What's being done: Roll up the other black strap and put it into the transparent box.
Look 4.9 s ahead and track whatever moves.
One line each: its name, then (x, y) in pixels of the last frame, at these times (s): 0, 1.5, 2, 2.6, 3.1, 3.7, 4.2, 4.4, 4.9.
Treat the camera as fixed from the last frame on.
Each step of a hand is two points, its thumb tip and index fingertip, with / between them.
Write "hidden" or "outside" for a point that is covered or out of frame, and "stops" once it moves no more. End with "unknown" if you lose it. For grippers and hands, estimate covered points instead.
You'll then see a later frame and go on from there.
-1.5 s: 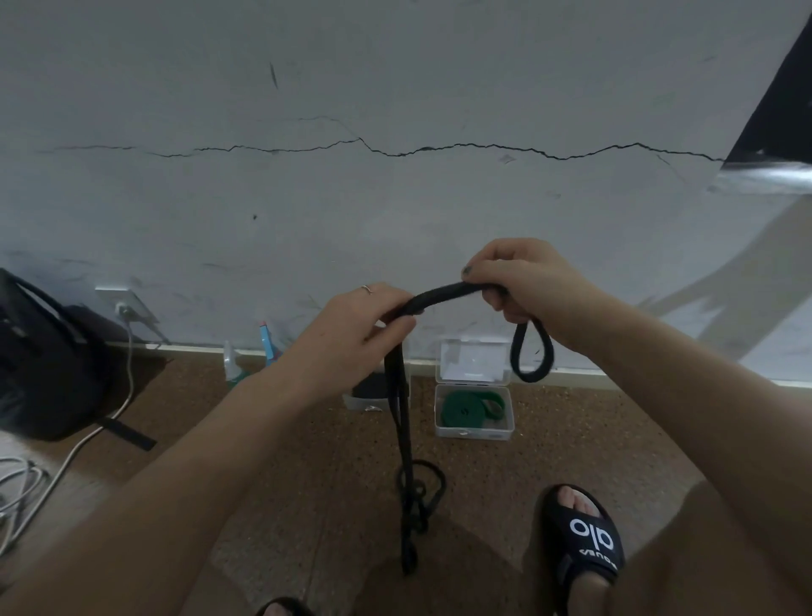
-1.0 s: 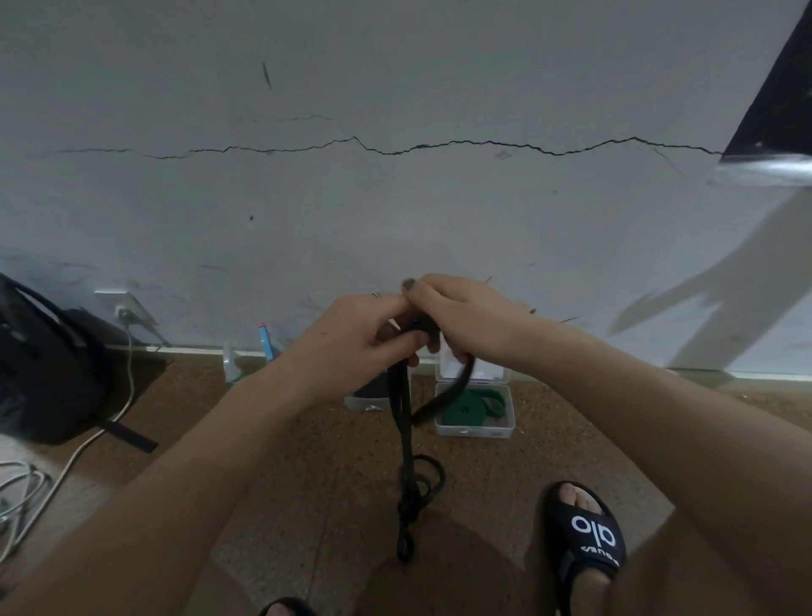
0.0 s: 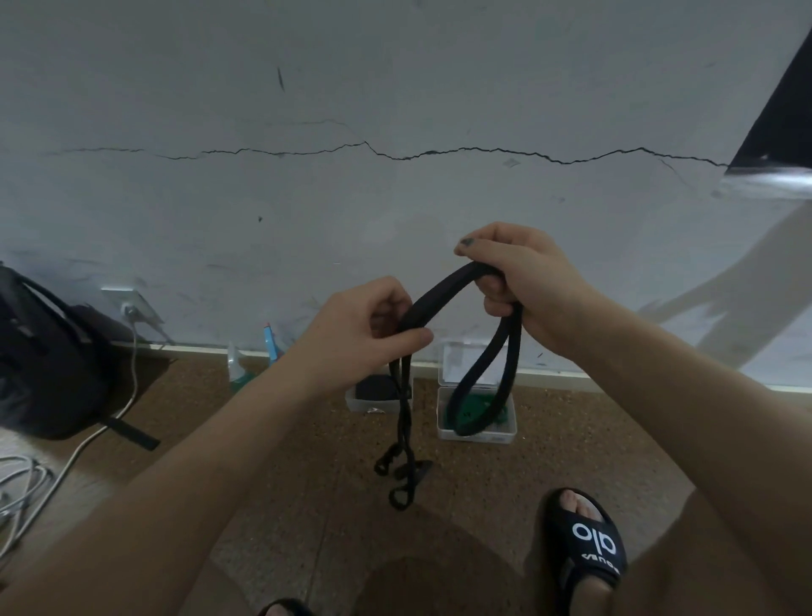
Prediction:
long black strap: (425, 309) (424, 341) (417, 327) (427, 324) (409, 334) (428, 336) (428, 339) (426, 335) (425, 316)
left hand: (428, 335)/(408, 325) (436, 352)/(423, 344) (429, 347)/(414, 340) (418, 330)/(419, 319) (418, 367)/(413, 354) (417, 362)/(412, 353) (409, 348)/(430, 356) (413, 333)/(428, 340) (401, 311)/(400, 302)
right hand: (460, 248)/(459, 254) (447, 271)/(436, 271) (470, 266)/(455, 265) (426, 304)/(422, 330) (427, 296)/(442, 310) (475, 273)/(468, 294) (479, 270)/(484, 284) (484, 264)/(489, 275) (493, 272)/(486, 286)

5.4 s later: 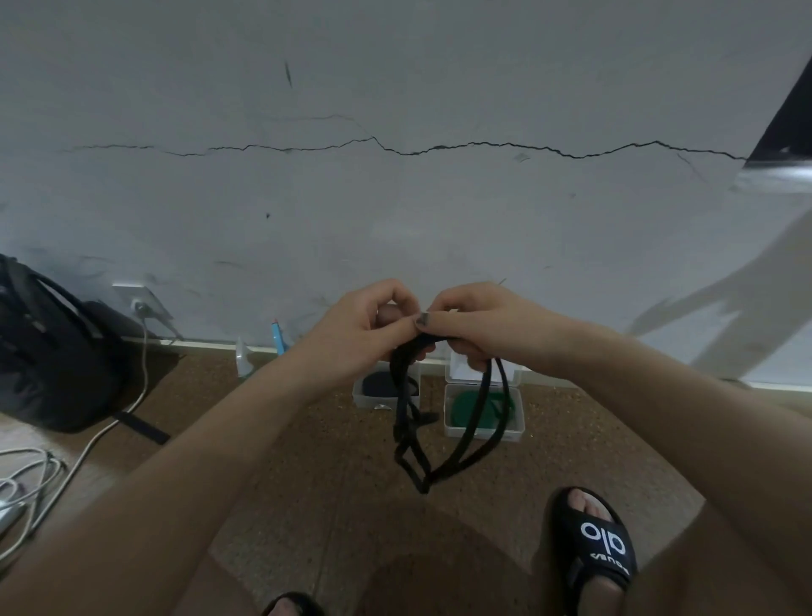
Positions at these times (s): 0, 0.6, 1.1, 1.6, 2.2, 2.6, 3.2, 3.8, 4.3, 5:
long black strap: (416, 347) (422, 326) (424, 321) (433, 314) (415, 336) (418, 328) (415, 364) (408, 362) (435, 341) (438, 348)
left hand: (422, 317)/(419, 320) (427, 351)/(417, 329) (428, 347)/(429, 344) (430, 329)/(416, 357) (425, 355)/(415, 360) (400, 352)/(393, 338) (424, 373)/(406, 362) (402, 370)/(393, 356) (330, 428)/(336, 412) (406, 369)/(407, 368)
right hand: (418, 321)/(422, 337) (439, 278)/(443, 289) (448, 266)/(462, 279) (469, 277)/(475, 289) (421, 310)/(413, 303) (465, 291)/(451, 302) (400, 342)/(427, 356) (411, 343)/(431, 375) (447, 278)/(456, 310) (439, 292)/(450, 324)

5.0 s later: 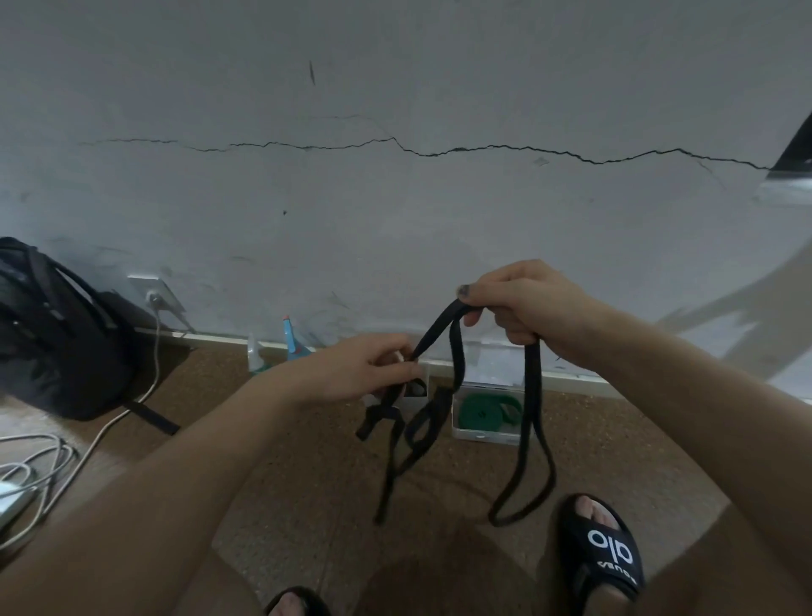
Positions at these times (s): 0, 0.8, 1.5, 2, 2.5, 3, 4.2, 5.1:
long black strap: (455, 349) (437, 324) (434, 330) (428, 342) (440, 341) (429, 332) (431, 337) (432, 347)
left hand: (422, 368)/(423, 368) (426, 341)/(439, 331) (432, 348)/(443, 333) (427, 350)/(436, 335) (429, 346)/(441, 334) (429, 354)/(425, 342) (430, 351)/(430, 349) (419, 358)/(419, 343)
right hand: (458, 293)/(468, 325) (441, 305)/(451, 335) (446, 305)/(451, 338) (427, 322)/(452, 354) (440, 326)/(448, 361) (441, 307)/(453, 342) (442, 316)/(459, 336) (414, 328)/(433, 342)

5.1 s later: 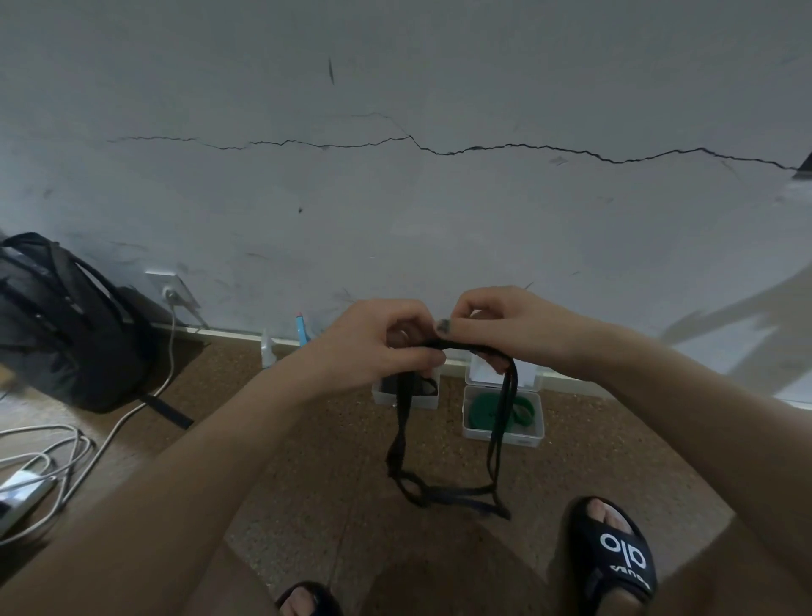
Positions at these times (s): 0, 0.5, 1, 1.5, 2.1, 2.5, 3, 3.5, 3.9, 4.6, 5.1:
long black strap: (450, 345) (441, 343) (444, 333) (440, 352) (439, 330) (442, 330) (437, 342) (448, 319) (453, 313) (438, 336) (459, 360)
left hand: (437, 356)/(437, 342) (417, 335)/(421, 343) (419, 334)/(428, 345) (429, 340)/(420, 325) (423, 331)/(432, 341) (419, 332)/(442, 314) (421, 342)/(422, 335) (424, 338)/(433, 336) (414, 318)/(429, 329) (427, 327)/(431, 334) (422, 401)/(428, 388)
right hand: (433, 326)/(451, 341) (451, 329)/(462, 340) (451, 311)/(456, 328) (439, 340)/(457, 361) (452, 291)/(462, 316) (460, 305)/(471, 326) (445, 325)/(452, 351) (474, 286)/(470, 311) (492, 301)/(488, 324) (429, 313)/(456, 342) (457, 289)/(468, 312)

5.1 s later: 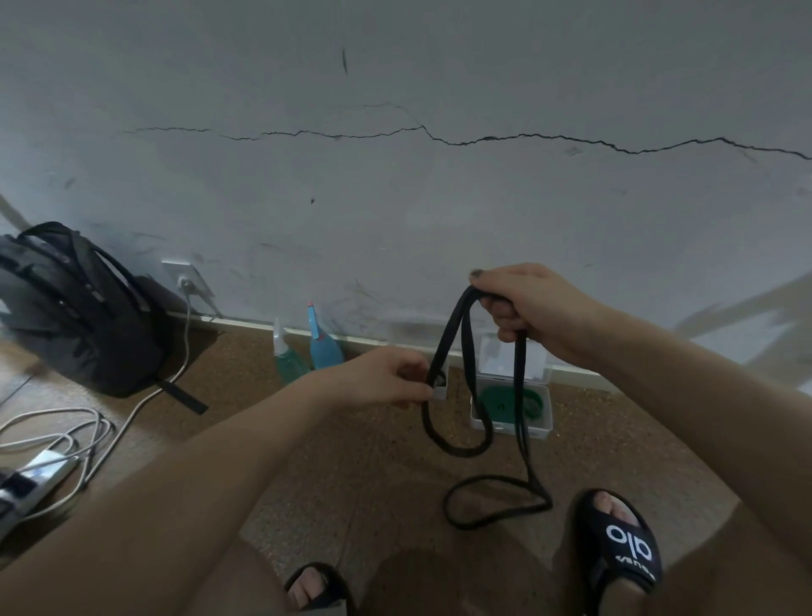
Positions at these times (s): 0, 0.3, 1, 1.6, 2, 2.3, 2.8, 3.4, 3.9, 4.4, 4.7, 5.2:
long black strap: (468, 349) (465, 344) (532, 340) (565, 341) (575, 340) (519, 338) (440, 446) (443, 444) (443, 452) (463, 450) stops
left hand: (431, 389)/(437, 377) (428, 393)/(435, 385) (389, 359)/(400, 353) (367, 332)/(356, 354) (323, 387)/(326, 379) (293, 317)/(297, 318) (416, 327)/(412, 321) (429, 318)/(432, 301) (437, 317)/(435, 303) (437, 294)/(437, 285) (432, 296)/(434, 288) (431, 290)/(434, 276)
right hand: (467, 278)/(478, 301) (473, 270)/(484, 295) (541, 245)/(545, 265) (542, 249)/(555, 268) (550, 251)/(562, 266) (527, 324)/(539, 342) (428, 299)/(436, 317) (425, 306)/(445, 302) (432, 305)/(449, 297) (446, 282)/(455, 278) (439, 286)/(431, 295) (439, 277)/(437, 287)

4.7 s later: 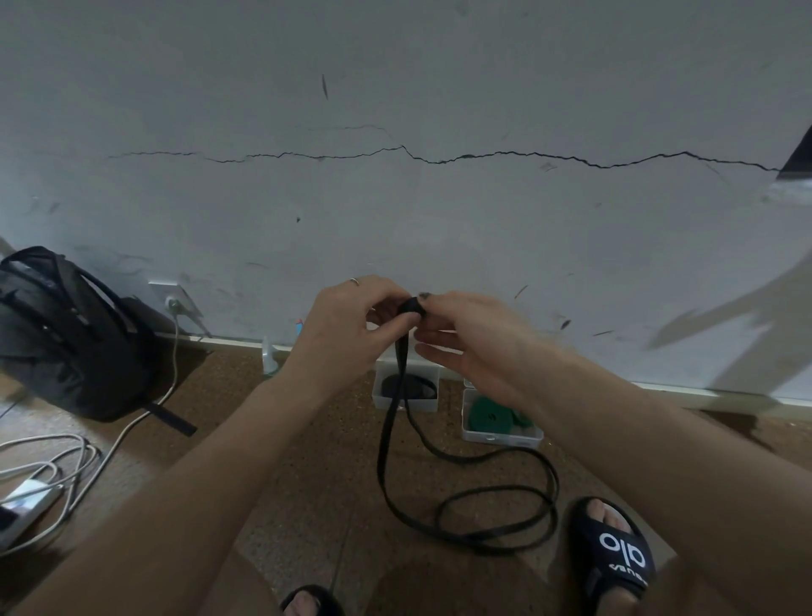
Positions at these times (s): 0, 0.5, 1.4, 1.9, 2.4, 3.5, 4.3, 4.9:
long black strap: (444, 457) (444, 459) (442, 451) (440, 459) (434, 455) (436, 455) (427, 459) (421, 457)

